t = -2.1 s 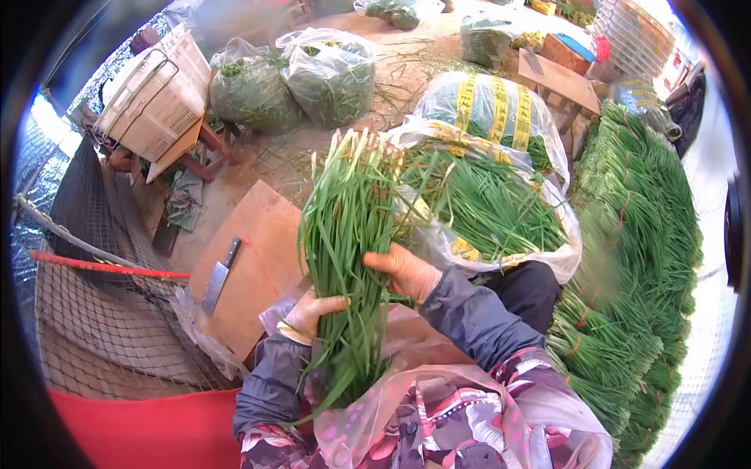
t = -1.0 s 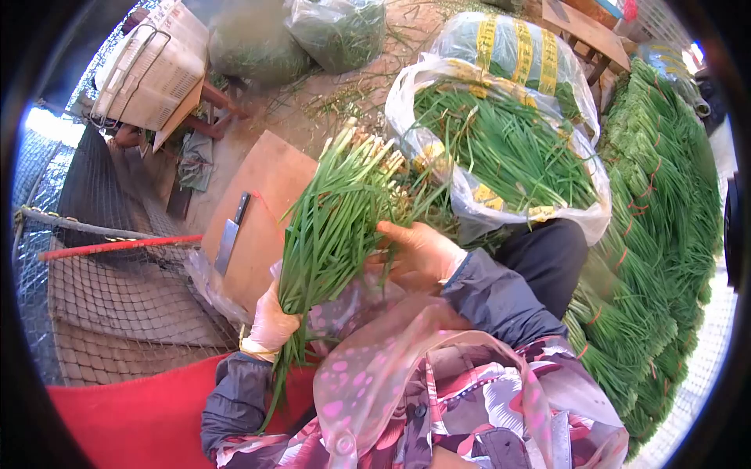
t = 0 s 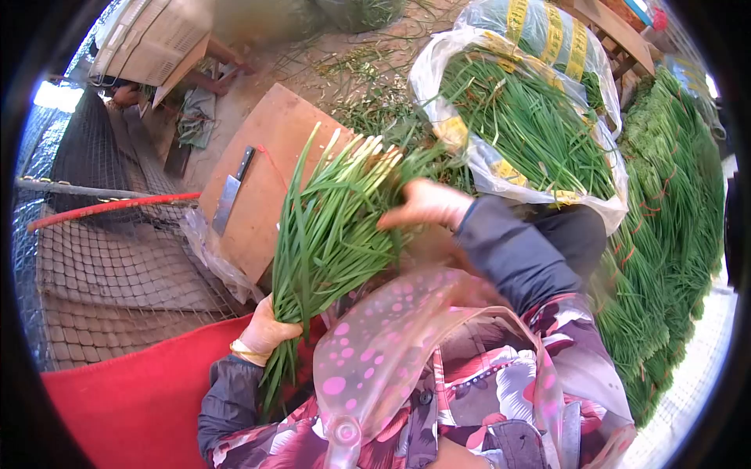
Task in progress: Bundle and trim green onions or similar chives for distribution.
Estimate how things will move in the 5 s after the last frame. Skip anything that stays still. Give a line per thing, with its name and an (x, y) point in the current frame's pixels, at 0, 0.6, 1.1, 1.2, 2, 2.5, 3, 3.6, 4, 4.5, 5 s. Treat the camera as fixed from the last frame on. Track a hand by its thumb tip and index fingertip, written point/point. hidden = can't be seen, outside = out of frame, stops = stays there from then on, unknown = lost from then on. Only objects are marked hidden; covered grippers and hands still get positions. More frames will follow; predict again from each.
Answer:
bunch of green chives: (332, 232) (343, 228) (354, 208) (347, 217) (349, 262) (352, 270) (344, 271) (347, 275) (357, 271) (363, 278) (321, 236)
left hand: (304, 326)/(307, 295) (312, 318)/(312, 284) (323, 285)/(312, 260) (312, 291)/(301, 266) (284, 297)/(290, 271) (285, 296)/(294, 266) (282, 313)/(282, 282) (283, 303)/(289, 276) (285, 303)/(292, 275) (290, 308)/(298, 281) (309, 326)/(306, 286)
right hand: (382, 219)/(381, 190) (493, 121)/(487, 121) (396, 190)/(393, 193) (447, 146)/(444, 152) (428, 186)/(426, 181) (410, 182)/(400, 183) (562, 57)/(557, 56) (386, 225)/(381, 214) (400, 202)/(399, 183) (433, 167)/(435, 166) (440, 174)/(443, 155)

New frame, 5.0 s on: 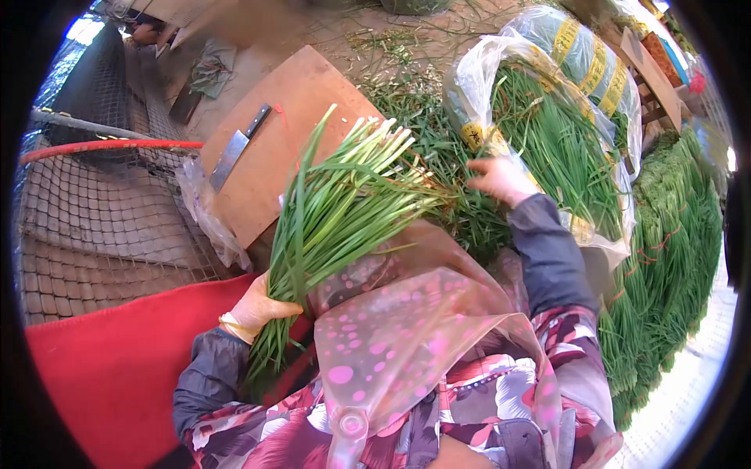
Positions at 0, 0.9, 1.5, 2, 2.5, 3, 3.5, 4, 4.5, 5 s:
bunch of green chives: (334, 217) (357, 212) (358, 214) (357, 223) (356, 213) (361, 207) (364, 222) (346, 225) (359, 222) (356, 230)
left hand: (305, 311)/(307, 267) (334, 293)/(327, 258) (334, 292)/(321, 257) (330, 292)/(320, 256) (331, 294)/(322, 253) (335, 295)/(327, 250) (325, 296)/(312, 253) (317, 307)/(308, 266) (324, 298)/(312, 261) (326, 296)/(309, 261)
right hand: (467, 178)/(472, 159) (431, 190)/(420, 193) (476, 174)/(480, 154) (390, 178)/(393, 170) (452, 178)/(463, 155) (490, 283)/(474, 281) (424, 146)/(425, 141) (532, 82)/(537, 84) (382, 119)/(380, 134) (497, 145)/(495, 116)

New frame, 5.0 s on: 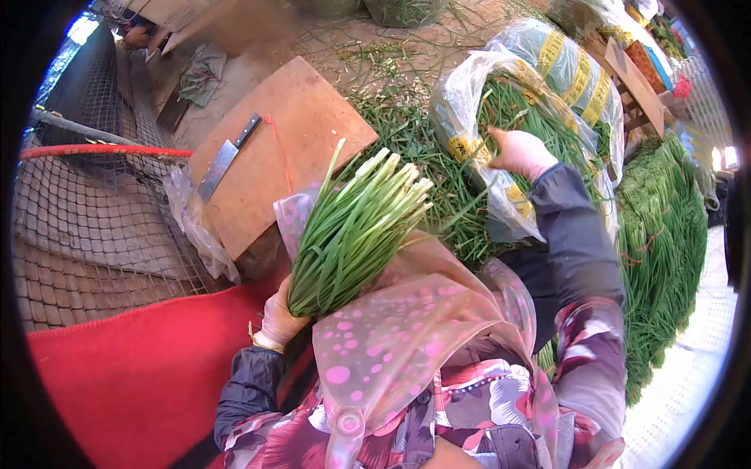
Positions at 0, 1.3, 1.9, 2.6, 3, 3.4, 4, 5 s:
bunch of green chives: (346, 240) (355, 276) (348, 246) (359, 244) (359, 249) (351, 247) (339, 236) (339, 236)
left hand: (317, 306)/(300, 271) (293, 306)/(300, 278) (305, 313)/(296, 274) (325, 313)/(312, 281) (322, 310)/(305, 278) (313, 324)/(311, 289) (326, 319)/(319, 277) (316, 327)/(318, 296)
right hand: (484, 157)/(482, 129) (448, 164)/(436, 131) (454, 189)/(451, 148) (410, 176)/(407, 181) (417, 200)/(407, 195) (506, 118)/(500, 115) (389, 219)/(390, 212) (403, 154)/(391, 141)

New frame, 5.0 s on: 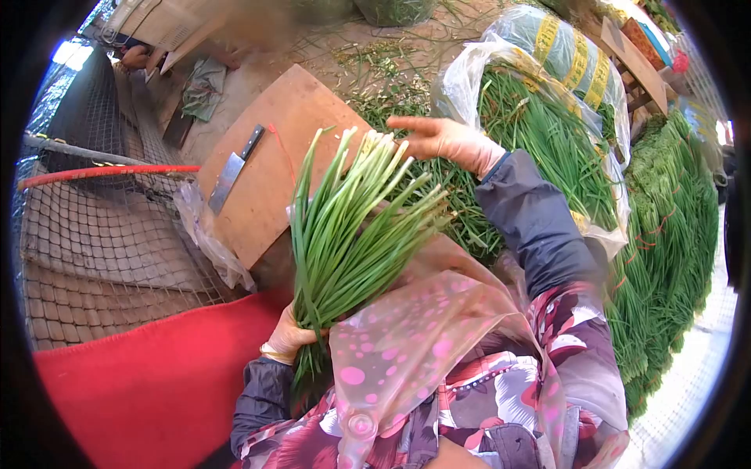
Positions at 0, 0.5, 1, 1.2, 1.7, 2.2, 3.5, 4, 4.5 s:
bunch of green chives: (346, 240) (359, 246) (350, 234) (336, 222) (348, 231) (354, 231) (329, 222) (319, 217) (314, 218)
left hand: (328, 331)/(329, 300) (333, 334)/(338, 307) (335, 336)/(340, 307) (334, 325)/(334, 305) (339, 323)/(333, 294) (339, 326)/(334, 297) (333, 322)/(333, 314) (310, 323)/(319, 334) (319, 323)/(324, 325)
right hand: (401, 155)/(389, 143) (465, 123)/(453, 123) (535, 123)/(527, 115) (467, 156)/(466, 131) (430, 202)/(429, 187) (449, 167)/(441, 168) (411, 193)/(407, 171) (425, 190)/(429, 144) (466, 213)/(465, 176)

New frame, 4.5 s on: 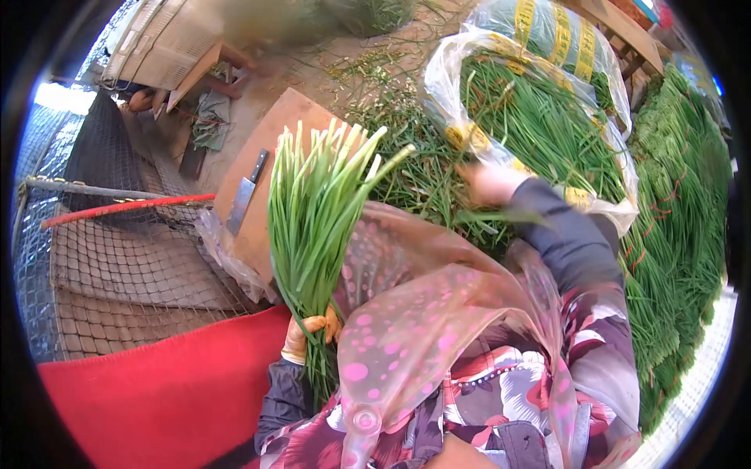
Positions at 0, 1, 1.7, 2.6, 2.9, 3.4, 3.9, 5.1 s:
bunch of green chives: (315, 229) (315, 225) (290, 204) (390, 190) (369, 222) (359, 250) (344, 254) (351, 249)
left hand: (325, 323)/(331, 325) (332, 319)/(332, 289) (310, 285)/(300, 264) (410, 291)/(380, 244) (337, 304)/(320, 278) (321, 309)/(309, 284) (317, 304)/(304, 276) (320, 303)/(309, 274)
right hand: (466, 209)/(461, 173) (455, 223)/(435, 180) (433, 205)/(420, 184) (401, 248)/(370, 223) (459, 163)/(450, 149) (419, 181)/(423, 175) (380, 243)/(370, 215) (431, 176)/(428, 162)

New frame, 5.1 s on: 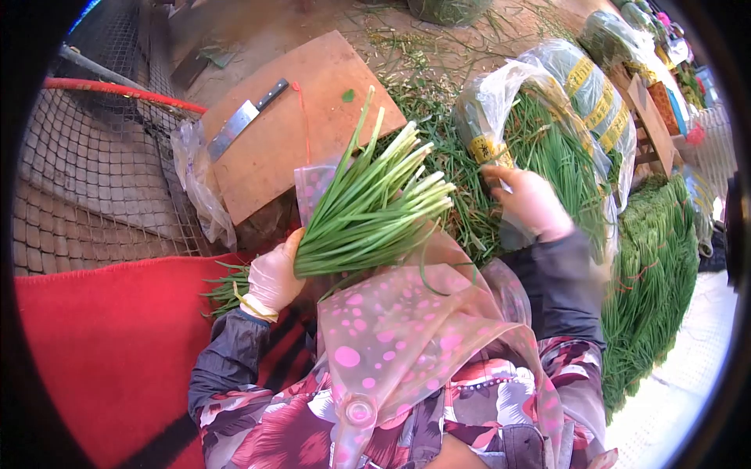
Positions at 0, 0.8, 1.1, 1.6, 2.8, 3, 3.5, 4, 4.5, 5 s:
bunch of green chives: (361, 217) (370, 223) (354, 225) (233, 68) (307, 114) (305, 108) (282, 121) (267, 129) (277, 134) (275, 131)
left hand: (307, 266)/(306, 231) (301, 255)/(312, 216) (293, 256)/(298, 217) (177, 130)/(154, 91) (264, 137)/(273, 109) (247, 128)/(254, 95) (338, 130)/(337, 87) (326, 116)/(315, 88) (241, 137)/(233, 151) (170, 207)/(173, 215)
right hand: (487, 178)/(485, 163) (586, 137)/(575, 134) (518, 246)/(520, 247) (358, 150)/(345, 138) (345, 104)/(343, 113) (359, 109)/(366, 121) (347, 61)/(342, 61) (324, 82)/(327, 68) unknown

